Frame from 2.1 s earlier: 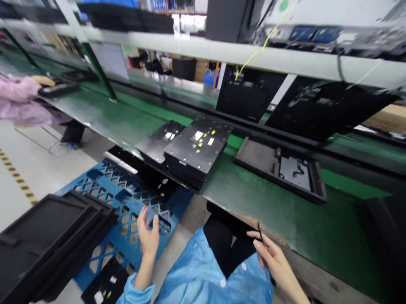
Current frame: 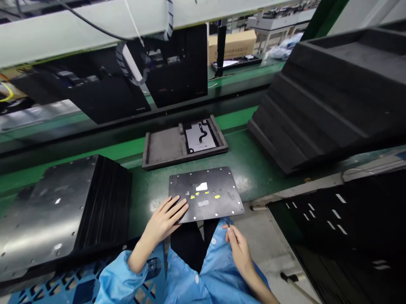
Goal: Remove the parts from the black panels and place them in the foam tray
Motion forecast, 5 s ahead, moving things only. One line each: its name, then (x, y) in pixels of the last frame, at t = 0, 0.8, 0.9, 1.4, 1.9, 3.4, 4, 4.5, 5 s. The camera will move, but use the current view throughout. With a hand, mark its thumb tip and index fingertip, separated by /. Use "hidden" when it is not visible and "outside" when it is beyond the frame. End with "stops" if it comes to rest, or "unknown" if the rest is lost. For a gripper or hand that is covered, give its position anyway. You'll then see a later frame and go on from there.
thin black pry tool: (229, 228) (231, 229) (231, 229) (234, 228) (234, 225) hidden (170, 104) (147, 120) (140, 130)
flat screen part with ribbon cable: hidden hidden hidden hidden hidden hidden (180, 126) (167, 140) (158, 143)
left hand: (183, 221)/(189, 206) (206, 191)/(201, 172) (207, 186)/(202, 171) (212, 197)/(206, 175) (214, 215)/(219, 193) (209, 171)/(209, 163) (215, 188)/(213, 174) (215, 188)/(212, 174) unknown
right hand: (229, 228)/(222, 232) (227, 228)/(221, 226) (227, 228)/(221, 225) (230, 228)/(224, 225) (234, 225)/(232, 234) unknown

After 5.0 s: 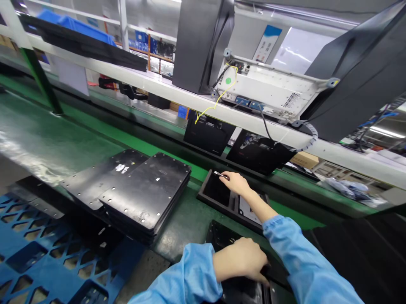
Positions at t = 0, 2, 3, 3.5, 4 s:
thin black pry tool: (221, 175) outside outside outside outside
flat screen part with ribbon cable: (218, 188) (225, 197) stops
right hand: (221, 179)/(221, 178) outside outside outside outside

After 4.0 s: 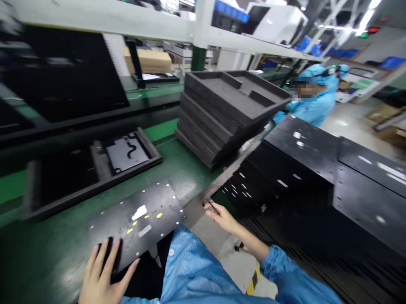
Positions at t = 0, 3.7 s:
black panel with yellow stickers: (138, 223) outside
thin black pry tool: (213, 207) outside
left hand: (132, 257)/(116, 241) outside
right hand: (206, 211)/(204, 209) outside

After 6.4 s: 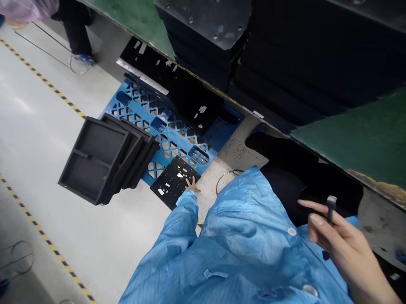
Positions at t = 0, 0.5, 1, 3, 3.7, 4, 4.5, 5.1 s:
black panel with yellow stickers: (176, 182) (224, 192) stops
plain black panel: (206, 19) (206, 19) outside outside outside outside outside outside
thin black pry tool: (330, 221) (398, 223) outside hidden outside outside outside outside
left hand: (201, 187)/(193, 179) (213, 169)/(215, 163) unknown
right hand: (310, 213)/(300, 202) (378, 222)/(340, 203) outside/(356, 207) unknown

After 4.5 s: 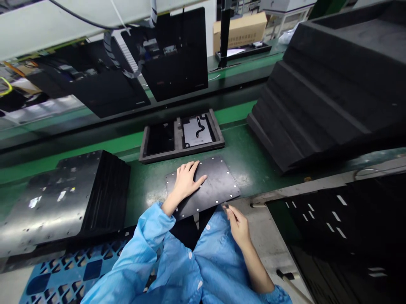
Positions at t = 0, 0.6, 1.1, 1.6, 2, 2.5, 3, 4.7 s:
plain black panel: (203, 186) (204, 184) (204, 182) (203, 180) (197, 176) (196, 174) (194, 184) (196, 187)
thin black pry tool: (228, 209) (230, 206) (231, 206) (232, 200) (232, 178) (219, 155) (175, 93) hidden
flat screen part with ribbon cable: hidden hidden hidden (196, 193) (189, 191) (164, 180) (145, 115) (131, 143)
left hand: (205, 175)/(200, 162) (204, 175)/(198, 161) (212, 209)/(211, 180) (195, 183)/(203, 173) (185, 161)/(193, 156) (180, 149)/(187, 151) (187, 166)/(194, 163) (191, 223)/(190, 204)
right hand: (228, 210)/(223, 206) (229, 206)/(223, 206) (229, 206)/(225, 206) (228, 201)/(230, 205) (208, 196)/(200, 187) (200, 177)/(200, 178) (161, 102)/(178, 104) unknown

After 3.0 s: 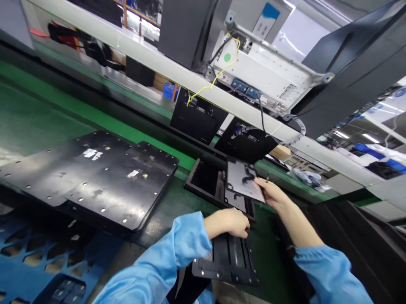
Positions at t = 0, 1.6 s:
plain black panel: (225, 249) (235, 260)
flat screen part with ribbon cable: (245, 181) (214, 183)
left hand: (247, 237)/(246, 233) outside/(239, 278)

